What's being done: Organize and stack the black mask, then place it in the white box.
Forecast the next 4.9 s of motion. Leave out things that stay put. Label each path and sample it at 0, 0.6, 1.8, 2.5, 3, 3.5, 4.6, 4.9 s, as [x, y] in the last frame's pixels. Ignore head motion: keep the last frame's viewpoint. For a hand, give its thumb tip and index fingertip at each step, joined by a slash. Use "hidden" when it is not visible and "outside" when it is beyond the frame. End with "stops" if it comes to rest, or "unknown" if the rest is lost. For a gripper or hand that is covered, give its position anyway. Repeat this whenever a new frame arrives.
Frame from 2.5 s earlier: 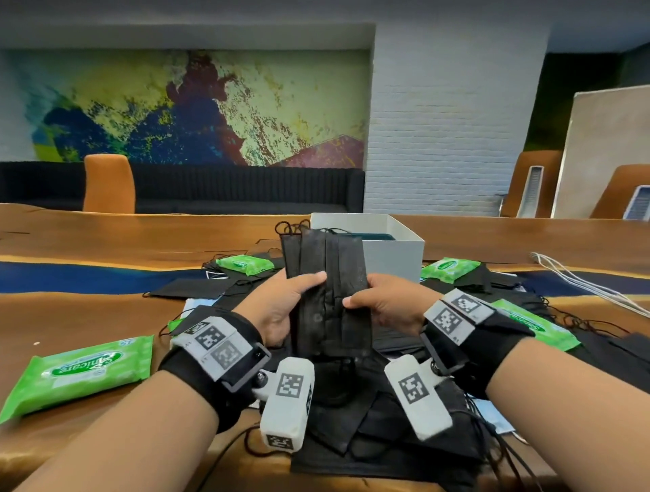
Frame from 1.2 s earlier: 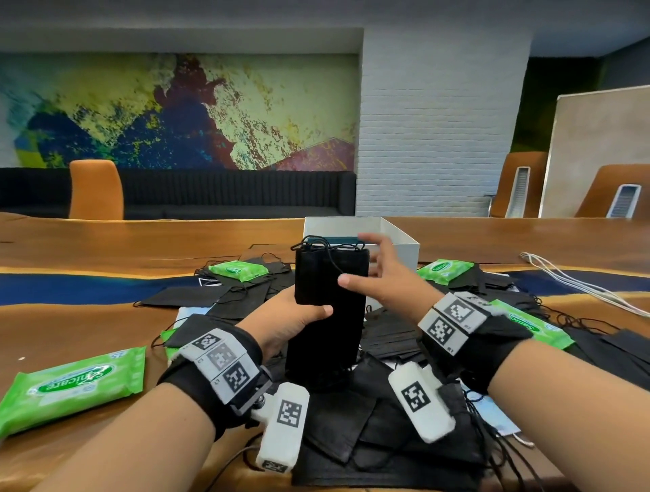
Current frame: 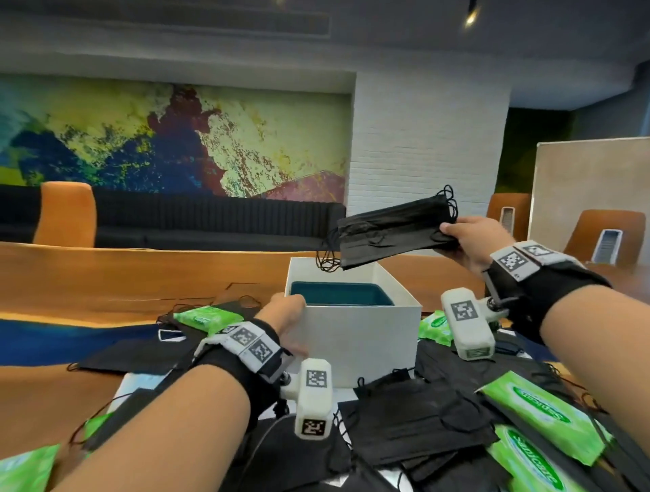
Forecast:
stack of black masks: [394, 231] [358, 254] hidden hidden hidden hidden hidden hidden
black mask stack: hidden hidden hidden [295, 458] [295, 458] [303, 445] [297, 373] [296, 370]
black face mask: [416, 416] [416, 416] [416, 416] [416, 416] [416, 416] [402, 428] [402, 353] [354, 364]
left hand: [304, 308]/[297, 307] [298, 326]/[293, 292] [301, 320]/[293, 294] [303, 296]/[295, 306] [290, 417]/[280, 416] [290, 440]/[286, 421] [282, 335]/[297, 330] [272, 340]/[290, 333]
right hand: [439, 227]/[439, 225] [403, 248]/[400, 241] [393, 254]/[396, 261] [406, 308]/[398, 311] [405, 403]/[402, 398] [411, 420]/[404, 393] [420, 336]/[418, 341] [367, 359]/[364, 361]

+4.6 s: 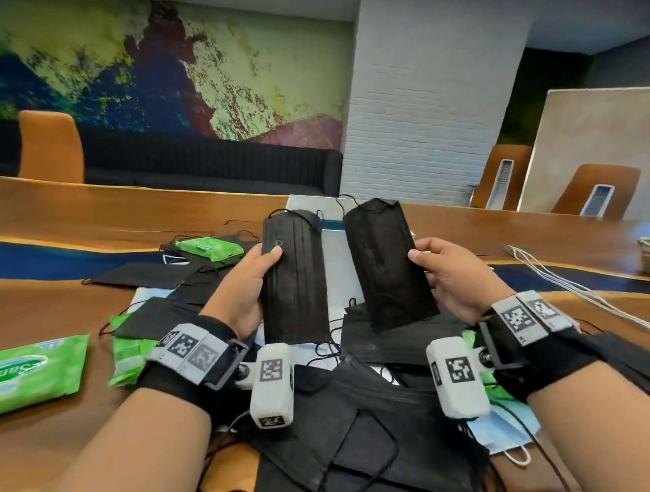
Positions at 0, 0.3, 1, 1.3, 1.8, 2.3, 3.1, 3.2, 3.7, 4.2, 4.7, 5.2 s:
black mask stack: [296, 278] [295, 276] [291, 286] [285, 288] [279, 284] [282, 281] [282, 285] stops
black face mask: [389, 266] [346, 275] hidden hidden hidden hidden hidden hidden hidden hidden hidden hidden
black face mask: [396, 340] [396, 340] [396, 340] [396, 340] [386, 334] [451, 271] hidden hidden hidden hidden hidden hidden
black face mask: hidden hidden hidden hidden hidden [400, 336] [400, 336] [400, 336] [394, 342] [401, 315] [410, 256] [431, 298]
left hand: [282, 249]/[295, 246] [272, 253]/[289, 248] [275, 256]/[277, 238] [273, 255]/[286, 251] [266, 244]/[282, 246] [256, 250]/[273, 250] [256, 253]/[273, 250] [257, 254]/[274, 250] [260, 254]/[276, 250] [267, 257]/[278, 247] [267, 254]/[273, 238] [269, 256]/[275, 239]
right hand: [406, 252]/[404, 255] [358, 272]/[355, 271] [378, 267]/[369, 277] [386, 296]/[388, 307] [390, 324]/[384, 315] [460, 247]/[456, 252] [407, 321]/[411, 315] [404, 324]/[408, 316] [394, 334]/[375, 314] [398, 301]/[390, 287] [409, 227]/[409, 215] [424, 262]/[423, 255]

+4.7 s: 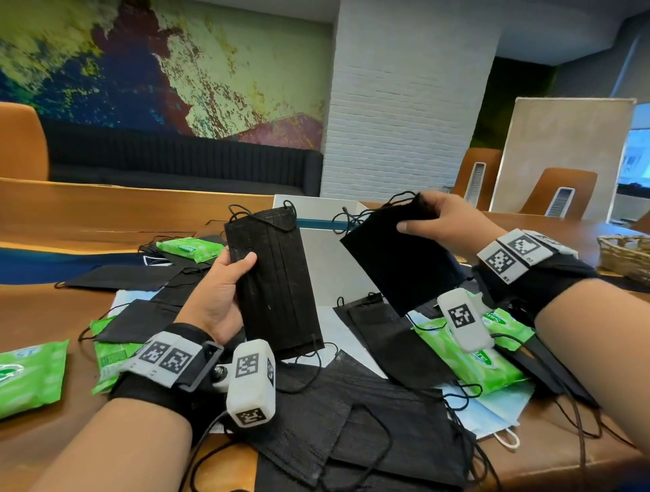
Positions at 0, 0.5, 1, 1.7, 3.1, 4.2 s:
black mask stack: [274, 282] [274, 286] [275, 282] [290, 291] [294, 278] [275, 257]
black face mask: [401, 254] [420, 294] [442, 243] [355, 285] hidden hidden
left hand: [257, 253]/[264, 237] [260, 255]/[266, 239] [260, 254]/[265, 237] [274, 261]/[289, 251] [285, 258]/[276, 234] [268, 248]/[262, 232]
right hand: [397, 226]/[398, 215] [411, 260]/[410, 254] [451, 158]/[454, 148] [345, 200]/[346, 193] [315, 251]/[312, 247] [325, 271]/[314, 266]

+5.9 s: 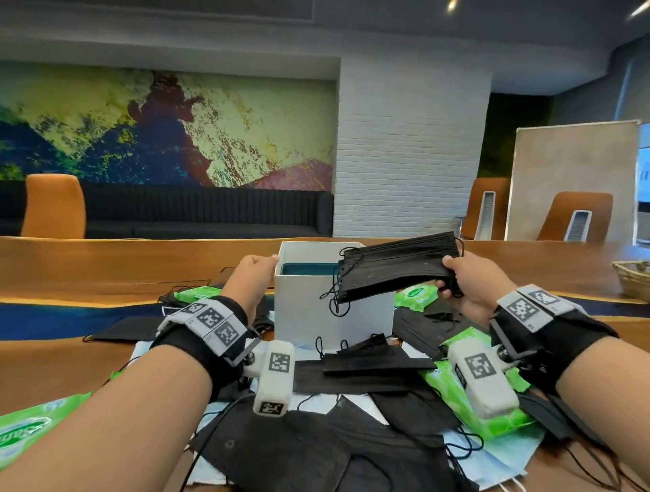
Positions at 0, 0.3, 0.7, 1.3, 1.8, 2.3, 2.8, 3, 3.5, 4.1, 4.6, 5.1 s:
black mask stack: [396, 266] [387, 215] [335, 220] [314, 261] hidden hidden hidden hidden hidden hidden hidden hidden
black face mask: [345, 381] [345, 381] [345, 381] [345, 381] [345, 381] [345, 381] [345, 381] [345, 381] [335, 356] [337, 355] [317, 362] [306, 365]
black face mask: [378, 363] [378, 363] [378, 363] [378, 363] [378, 363] [378, 363] [378, 363] [366, 366] [374, 323] [385, 306] [376, 340] [368, 360]
left hand: [275, 255]/[276, 262] [288, 270]/[274, 272] [282, 276]/[288, 265] [282, 275]/[286, 265] [281, 271]/[287, 266] [287, 281]/[278, 296] [305, 357]/[289, 366] [310, 362]/[283, 370] [297, 337]/[292, 334] [294, 351]/[303, 327] [288, 343]/[277, 325] [273, 354]/[276, 334]
right hand: [444, 259]/[440, 258] [439, 216]/[434, 214] [377, 208]/[370, 212] [346, 232]/[349, 233] [366, 203]/[363, 220] [395, 262]/[388, 271] [377, 351]/[376, 353] [373, 365]/[372, 357] [381, 322]/[387, 323] [403, 298]/[401, 298] [387, 339]/[378, 323] [384, 351]/[372, 330]

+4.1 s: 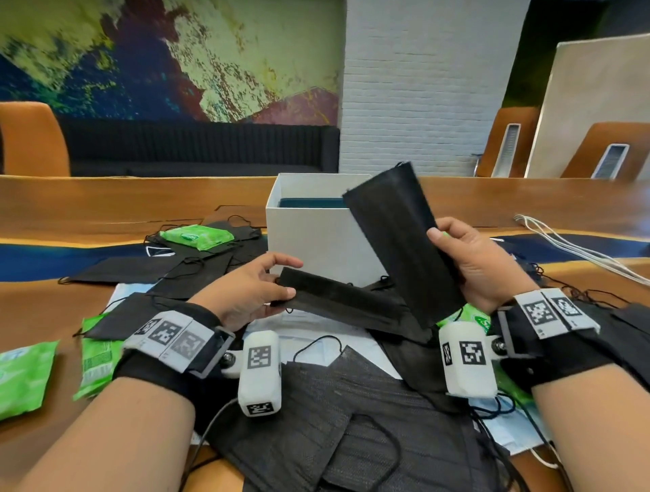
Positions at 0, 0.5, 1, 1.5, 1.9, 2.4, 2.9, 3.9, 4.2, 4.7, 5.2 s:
black face mask: [343, 302] [319, 309] [306, 312] [309, 310] [310, 305] [312, 299] [353, 193] [285, 249] [271, 247] [249, 255] [241, 255]
black face mask: [404, 243] [389, 284] [379, 306] [377, 284] [341, 298] [321, 298] hidden hidden hidden hidden hidden
black face mask: [416, 361] [416, 361] [416, 361] [416, 361] [416, 361] [416, 361] [416, 361] [416, 361] [416, 361] [404, 345] [390, 342]
left hand: [293, 295]/[302, 269] [286, 286]/[273, 267] [269, 298]/[272, 276] [262, 294]/[290, 250] [261, 291]/[290, 243] [279, 267]/[290, 233] [287, 212]/[251, 177] [288, 223]/[293, 213] [277, 219]/[278, 211] [259, 228]/[262, 218] [254, 228]/[258, 215]
right hand: [429, 233]/[425, 234] [403, 283]/[393, 264] [398, 296]/[385, 272] [401, 273]/[398, 272] [356, 287]/[362, 294] [338, 291]/[345, 290] [387, 219]/[372, 213] [421, 296]/[438, 303] [414, 314]/[448, 311] [413, 316]/[428, 309] [392, 312]/[410, 306]

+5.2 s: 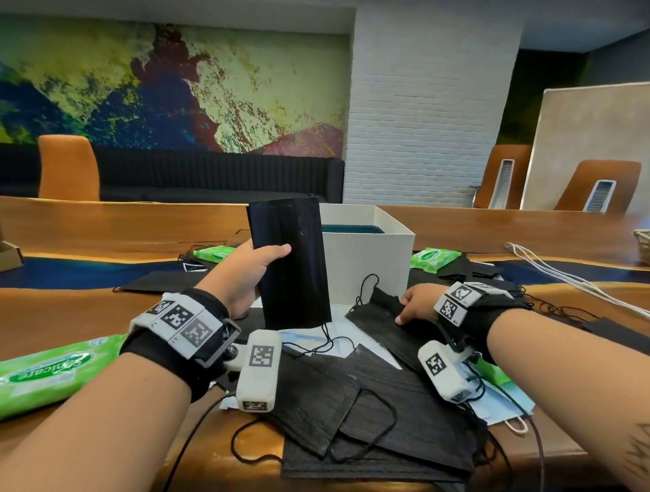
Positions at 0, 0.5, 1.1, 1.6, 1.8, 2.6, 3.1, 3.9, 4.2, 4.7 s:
black face mask: [289, 264] [284, 267] [351, 272] [359, 273] [361, 279] [384, 271] [384, 285] [386, 286] [389, 288] [393, 289]
black face mask: [394, 330] [393, 313] [403, 257] [395, 289] [398, 295] hidden hidden hidden hidden hidden
left hand: [290, 247]/[291, 238] [287, 245]/[290, 240] [347, 248]/[361, 255] [360, 244]/[367, 242] [356, 248]/[362, 242] [379, 242]/[384, 238] [382, 254]/[374, 227] [377, 232]/[367, 232] [386, 232]/[349, 224] [410, 240]/[399, 233]
right hand: [395, 319]/[410, 314] [391, 295]/[393, 296] [390, 239]/[388, 224] [386, 229]/[367, 239] [381, 242]/[369, 261] [402, 254]/[397, 243] [414, 237]/[377, 251] [406, 259]/[410, 256] [394, 273]/[389, 256] [390, 263]/[375, 249]

